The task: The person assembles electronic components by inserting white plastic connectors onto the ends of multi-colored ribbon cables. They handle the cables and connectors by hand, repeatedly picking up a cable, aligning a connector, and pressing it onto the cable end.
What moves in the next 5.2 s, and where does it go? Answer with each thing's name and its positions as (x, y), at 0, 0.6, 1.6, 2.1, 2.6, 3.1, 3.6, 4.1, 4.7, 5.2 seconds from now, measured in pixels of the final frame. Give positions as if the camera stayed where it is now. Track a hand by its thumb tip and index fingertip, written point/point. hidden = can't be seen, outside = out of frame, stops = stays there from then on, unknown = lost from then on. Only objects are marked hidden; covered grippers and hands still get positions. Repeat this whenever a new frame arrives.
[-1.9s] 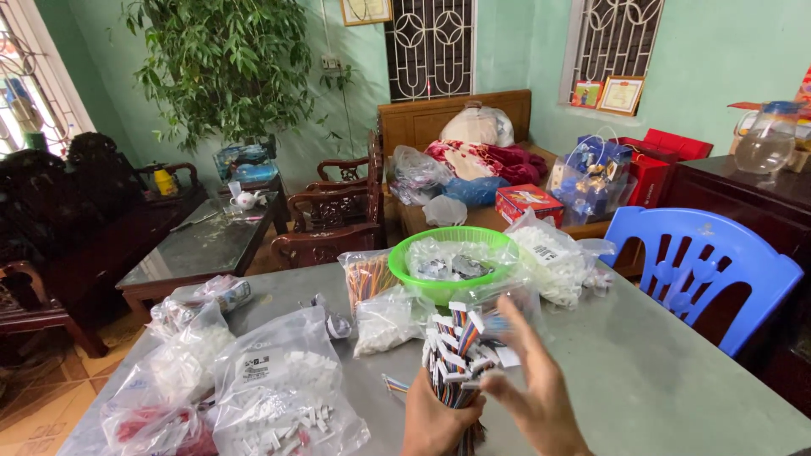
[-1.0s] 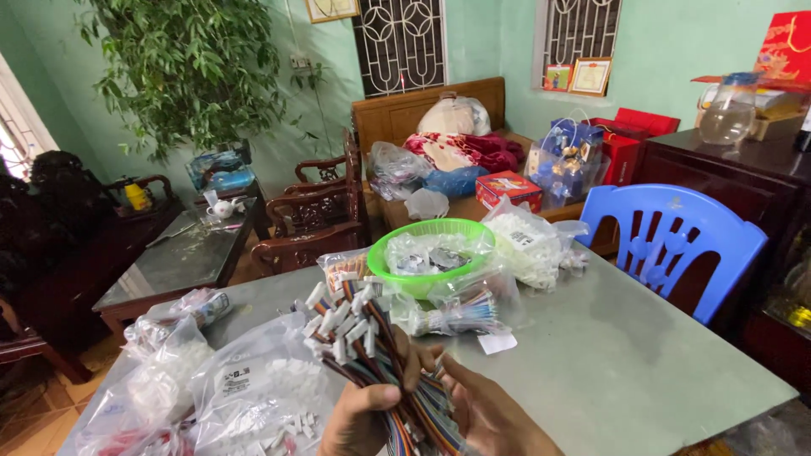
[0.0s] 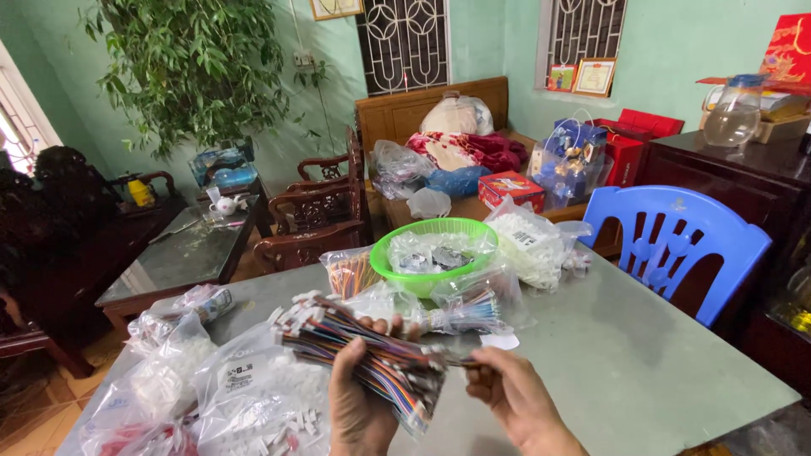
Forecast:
ribbon cable bundle with white connectors: (361, 357) (353, 364) (352, 361) (382, 384) (365, 384) (415, 380) (439, 376) (432, 373) (419, 392) (442, 376)
few ribbon cables with white connectors: (437, 357) (425, 360) (450, 338) (408, 368) hidden hidden hidden hidden hidden hidden
left hand: (364, 343)/(373, 330) (341, 338)/(368, 320) (345, 336)/(352, 333) (380, 361)/(399, 356) (369, 365)/(372, 372) (448, 389)/(443, 356) (478, 401)/(467, 372) (472, 393)/(460, 369) (444, 379)/(432, 380) (460, 408)/(447, 352)
right hand: (476, 351)/(476, 358) (467, 373)/(459, 363) (481, 350)/(465, 362) (442, 388)/(419, 374) outside (454, 360)/(448, 357) (485, 351)/(463, 338) (462, 366)/(470, 310) (511, 399)/(516, 402) (434, 404)/(432, 356)

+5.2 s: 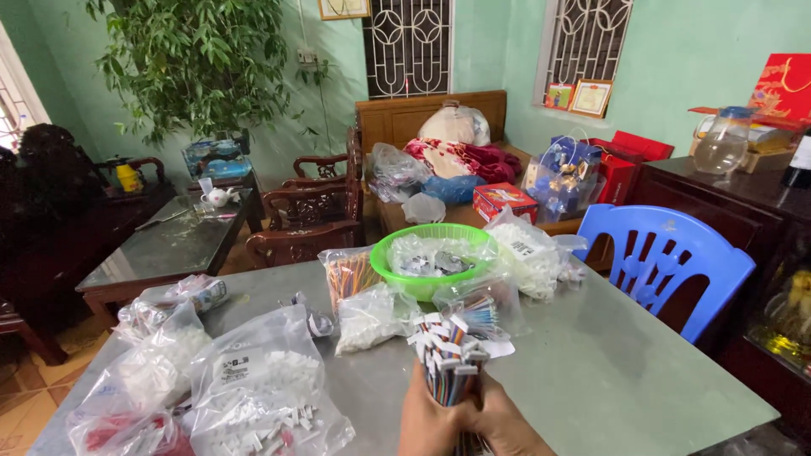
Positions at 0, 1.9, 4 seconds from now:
ribbon cable bundle with white connectors: (450, 376) (617, 353) (630, 360)
right hand: (441, 404)/(437, 357) (584, 350)/(629, 329) (455, 329)/(465, 310)

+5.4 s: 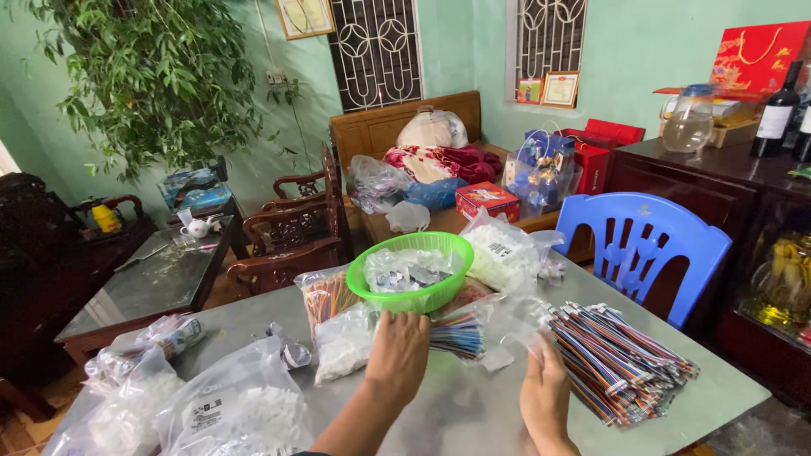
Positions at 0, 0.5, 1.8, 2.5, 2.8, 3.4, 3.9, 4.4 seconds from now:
ribbon cable bundle with bare ends: (446, 334) (357, 358) hidden hidden outside outside outside outside
clear plastic cable bag: (507, 323) (504, 328) (575, 393) (515, 365) (526, 370) stops
white paper wrapper: hidden (359, 410) hidden hidden outside outside outside outside
left hand: (413, 351)/(417, 334) (357, 367)/(369, 375) unknown
right hand: (535, 353)/(537, 333) (533, 375)/(537, 332) (513, 409)/(527, 352) (505, 360)/(514, 323) outside outside outside outside

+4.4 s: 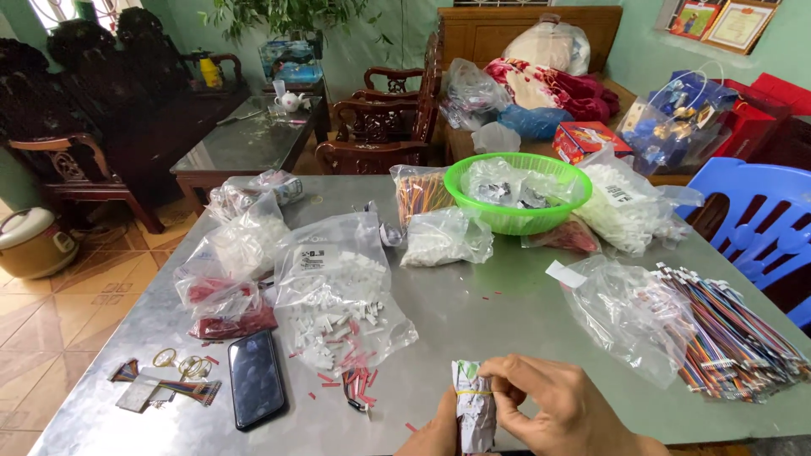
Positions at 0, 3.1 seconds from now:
white paper wrapper: (473, 405) (507, 391)
right hand: (505, 384)/(486, 377) (537, 385)/(520, 390)

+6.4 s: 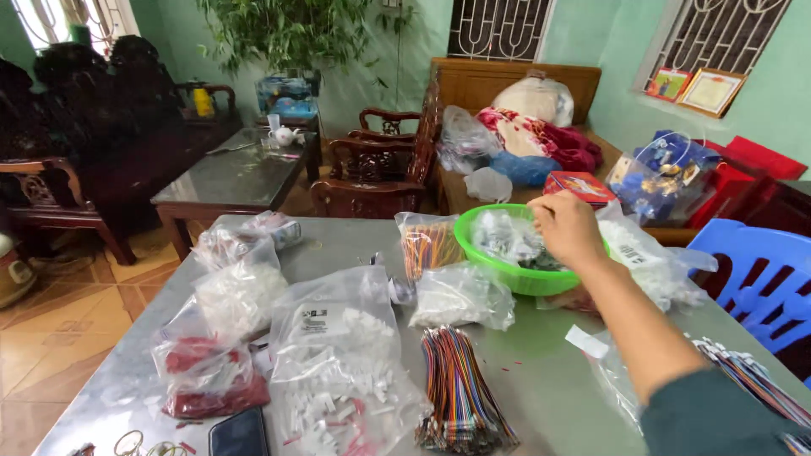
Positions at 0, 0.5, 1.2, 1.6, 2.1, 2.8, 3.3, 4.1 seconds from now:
ribbon cable bundle with bare ends: (459, 390) (459, 390) (459, 390) (459, 390) (468, 391) (502, 413) stops
right hand: (540, 208)/(529, 211) outside outside outside outside/(464, 409) outside outside outside

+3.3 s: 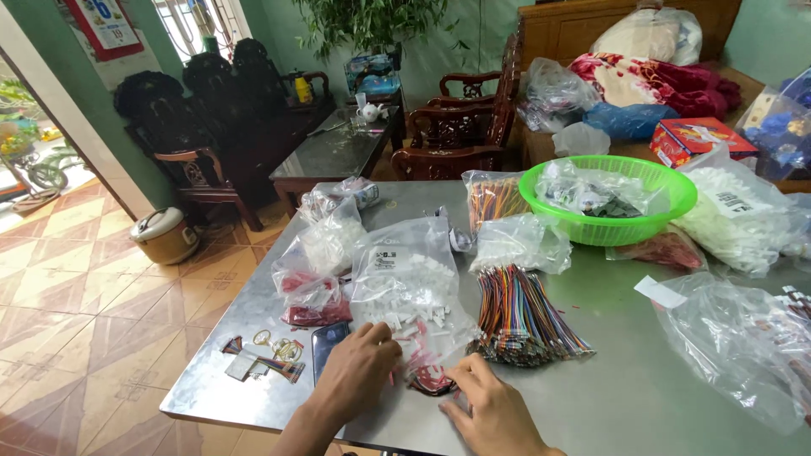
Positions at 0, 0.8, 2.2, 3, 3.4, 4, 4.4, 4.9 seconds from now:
single multicolored ribbon cable: hidden hidden hidden hidden hidden (528, 349) (521, 391) (521, 409)
short black wire scrap: (433, 388) (379, 348) stops
left hand: (392, 365)/(391, 366) (414, 408)/(409, 397) (455, 311)/(440, 268) (486, 385)/(480, 360) (488, 388)/(491, 369) (533, 384)/(545, 409) (518, 431)/(537, 425) outside
right hand: (444, 407)/(445, 375) (427, 391)/(421, 374) (443, 394)/(437, 369) (503, 330)/(525, 322) (555, 302)/(543, 288) (543, 387)/(540, 373) (555, 421)/(557, 421) (532, 442)/(529, 445)

